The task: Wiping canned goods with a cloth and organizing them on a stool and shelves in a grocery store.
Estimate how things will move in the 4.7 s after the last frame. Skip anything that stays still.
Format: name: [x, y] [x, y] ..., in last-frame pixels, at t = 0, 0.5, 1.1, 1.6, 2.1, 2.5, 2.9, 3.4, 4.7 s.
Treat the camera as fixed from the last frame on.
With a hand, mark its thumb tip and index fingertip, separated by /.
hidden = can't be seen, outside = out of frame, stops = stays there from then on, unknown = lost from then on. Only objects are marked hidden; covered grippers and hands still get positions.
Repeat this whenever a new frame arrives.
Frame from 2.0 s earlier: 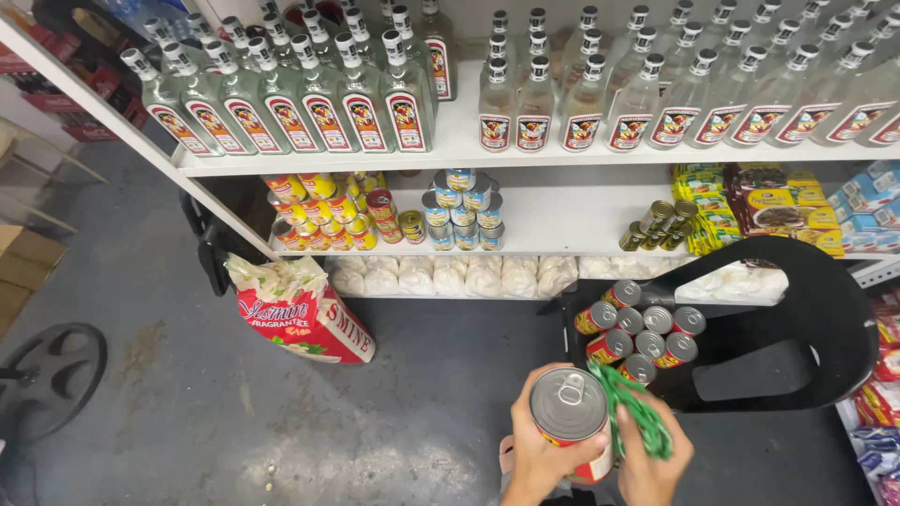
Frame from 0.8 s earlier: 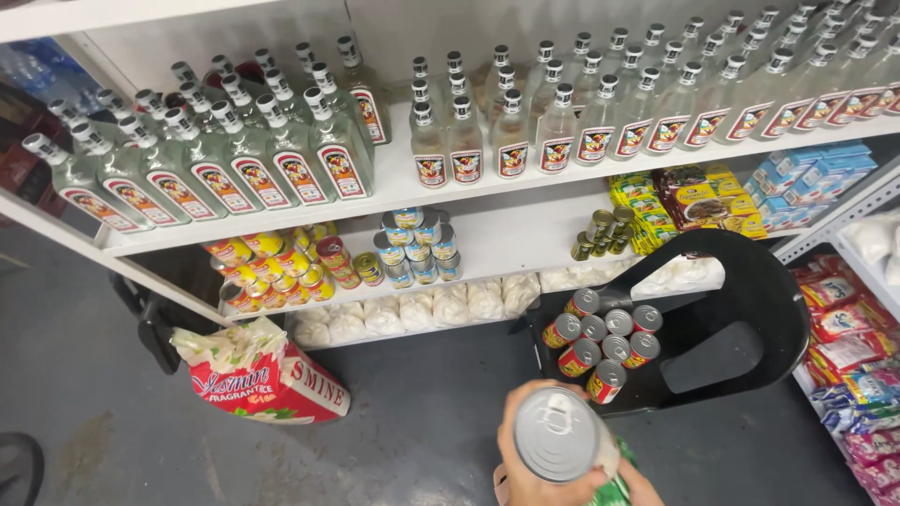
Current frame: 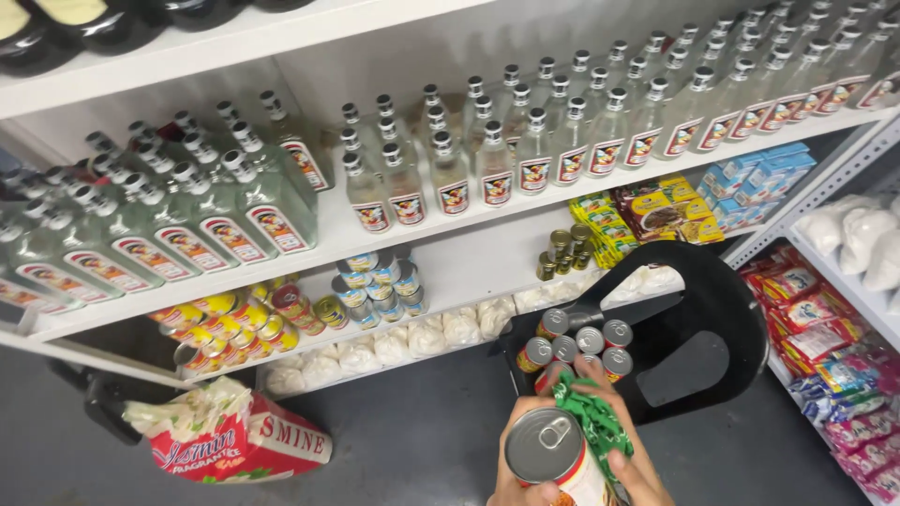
green patterned cloth: [596, 422] [657, 328] [668, 307] [644, 402] [513, 378] [509, 369] [518, 415] [521, 405] [606, 440]
red and yellow corn can: [554, 455] [669, 358] [712, 332] [652, 330] [509, 315] [465, 284] [460, 265] stops
left hand: [556, 483]/[555, 405] [689, 374]/[654, 319] [693, 313]/[667, 313] [612, 348]/[629, 344] [517, 338]/[490, 327] [509, 360]/[486, 349] [520, 409]/[502, 400] [523, 402]/[503, 391] [609, 433]/[577, 425]
right hand: [604, 455]/[566, 389] [662, 382]/[679, 344] [690, 368]/[705, 336] [660, 371]/[668, 316] [519, 324]/[517, 286] [469, 299]/[463, 261] [472, 273]/[453, 247] [476, 280]/[461, 249] [591, 405]/[609, 390]

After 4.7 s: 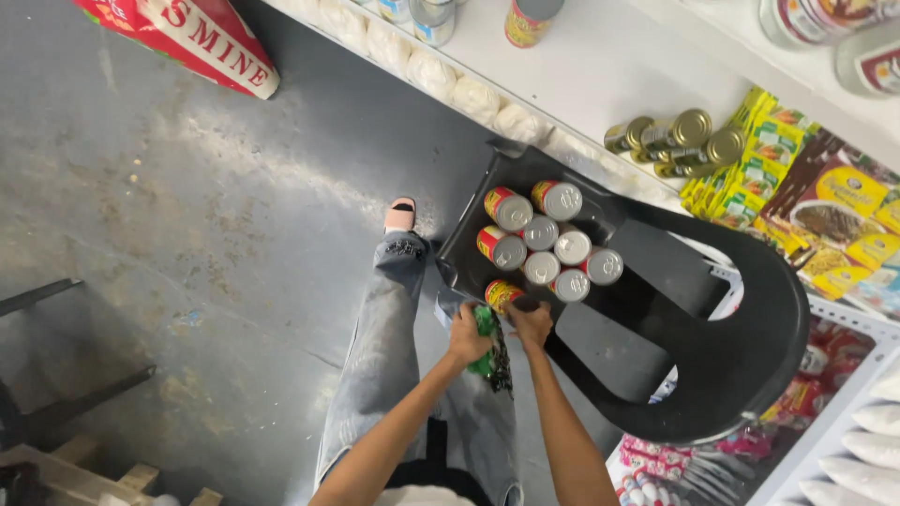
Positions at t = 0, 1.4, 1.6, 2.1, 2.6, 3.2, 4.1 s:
green patterned cloth: [482, 339] [541, 341] [544, 341] outside outside outside [538, 457]
red and yellow corn can: [512, 299] [665, 473] outside outside outside outside [676, 491]
left hand: [491, 337]/[475, 305] [543, 329]/[567, 322] [520, 358]/[548, 291] outside outside [648, 465]/outside [570, 408]/[565, 369]
right hand: [504, 303]/[535, 302] outside outside outside outside outside [692, 490]/[860, 496]

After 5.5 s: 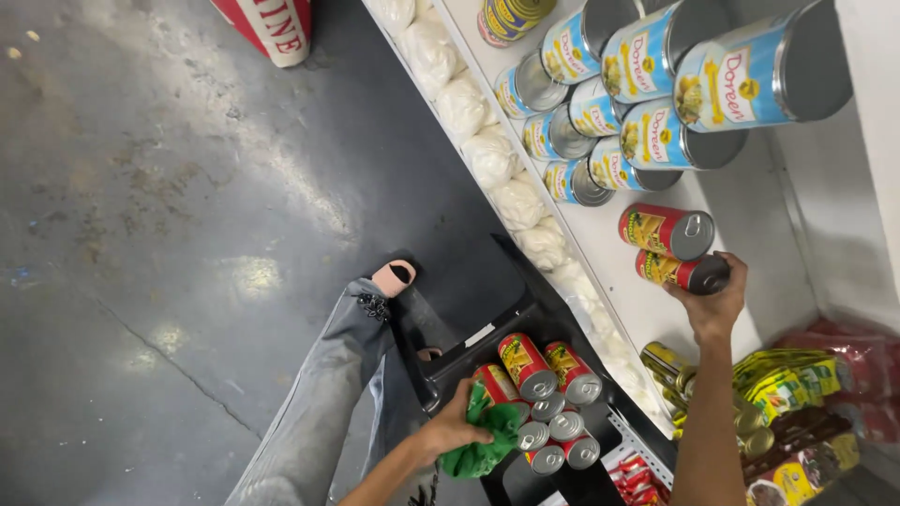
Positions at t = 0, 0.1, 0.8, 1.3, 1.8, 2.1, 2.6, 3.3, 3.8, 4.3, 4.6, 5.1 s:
green patterned cloth: [482, 436] [476, 441] [524, 478] outside outside outside outside outside outside outside outside outside
red and yellow corn can: [526, 365] [526, 365] [526, 365] [530, 374] [547, 400] outside outside outside outside outside outside outside
left hand: [485, 441]/[482, 384] [480, 445]/[476, 389] [521, 447]/[526, 439] [497, 389]/[558, 357] [534, 421]/[564, 393] outside outside outside outside outside outside outside
right hand: [670, 287]/[719, 255] [671, 283]/[721, 251] [507, 484]/[515, 458] outside outside outside outside outside outside outside outside outside

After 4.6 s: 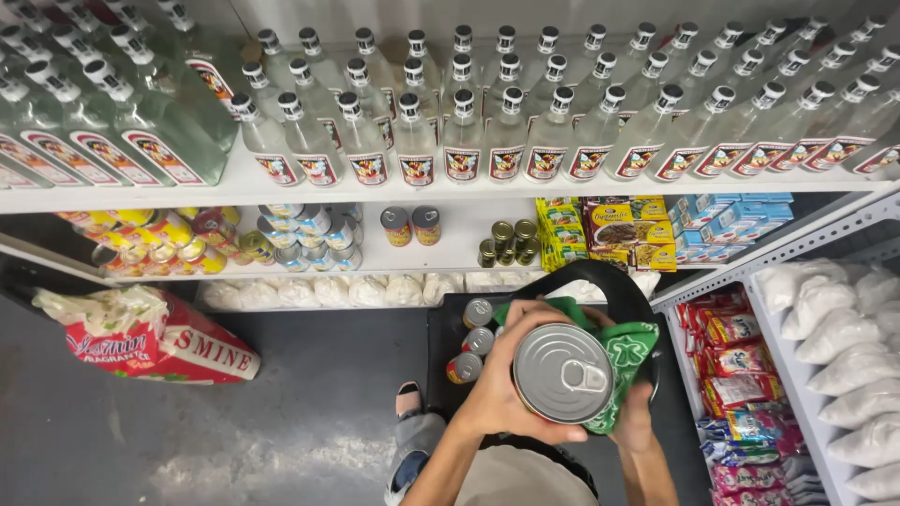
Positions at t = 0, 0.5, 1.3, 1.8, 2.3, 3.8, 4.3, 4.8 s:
green patterned cloth: [620, 358] [555, 441] [662, 398] [538, 369] [409, 313] hidden [440, 365] outside
red and yellow corn can: [561, 374] [642, 427] [553, 410] [453, 380] [387, 323] hidden hidden hidden
left hand: [579, 432]/[572, 331] [604, 453]/[615, 334] [569, 440]/[547, 362] [485, 410]/[463, 323] [391, 355]/[391, 294] [409, 261]/[400, 239] [421, 346]/[409, 320] [461, 395]/[456, 354]
right hand: [643, 392]/[585, 313] outside/[605, 416] [643, 395]/[637, 367] [496, 386]/[518, 368] [396, 346]/[393, 314] [439, 279]/[447, 252] [432, 380]/[450, 348] outside/[466, 505]

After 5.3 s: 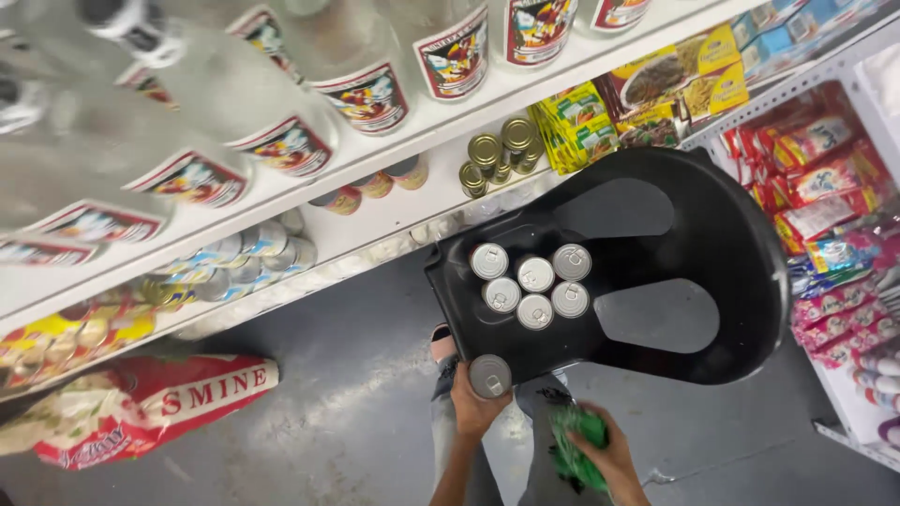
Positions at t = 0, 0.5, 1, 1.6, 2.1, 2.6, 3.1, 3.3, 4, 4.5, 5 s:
green patterned cloth: [578, 444] [510, 478] outside outside outside [753, 475] outside outside outside [321, 424] [323, 483]
red and yellow corn can: [489, 377] [502, 446] outside outside outside outside hidden outside outside [418, 425] [327, 269]
left hand: [509, 392]/[480, 362] [531, 470]/[490, 442] outside/[407, 497] outside/[356, 461] outside unknown
right hand: [567, 439]/[577, 408] [537, 494]/[497, 474] [497, 503]/[452, 488] [517, 426]/[490, 412] outside [756, 496]/[692, 442] outside outside/[744, 436] outside/[533, 465] [358, 492]/[367, 393] [325, 296]/[282, 261]

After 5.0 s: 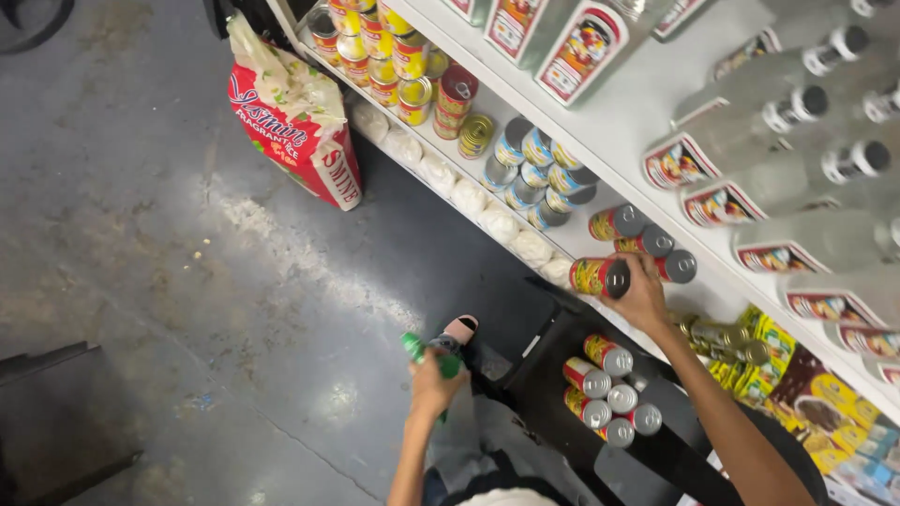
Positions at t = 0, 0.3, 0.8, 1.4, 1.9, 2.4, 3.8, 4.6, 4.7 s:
green patterned cloth: [435, 360] [374, 406] [380, 405] [566, 436] outside [506, 496] outside outside outside
red and yellow corn can: [599, 277] [589, 234] [579, 228] [596, 232] stops
red and yellow corn can: [607, 356] [607, 356] [607, 356] [607, 356] [607, 356] [615, 354] outside outside outside
left hand: [466, 377]/[440, 351] [400, 425]/[385, 400] [405, 425]/[387, 393] [602, 463]/[578, 410] [584, 420]/[586, 388] [601, 357]/[627, 359] outside outside outside
right hand: [600, 298]/[613, 256] [594, 251]/[593, 214] [584, 248]/[589, 204] [539, 473]/[566, 433] outside [523, 503]/[498, 494] outside/[728, 502] outside outside

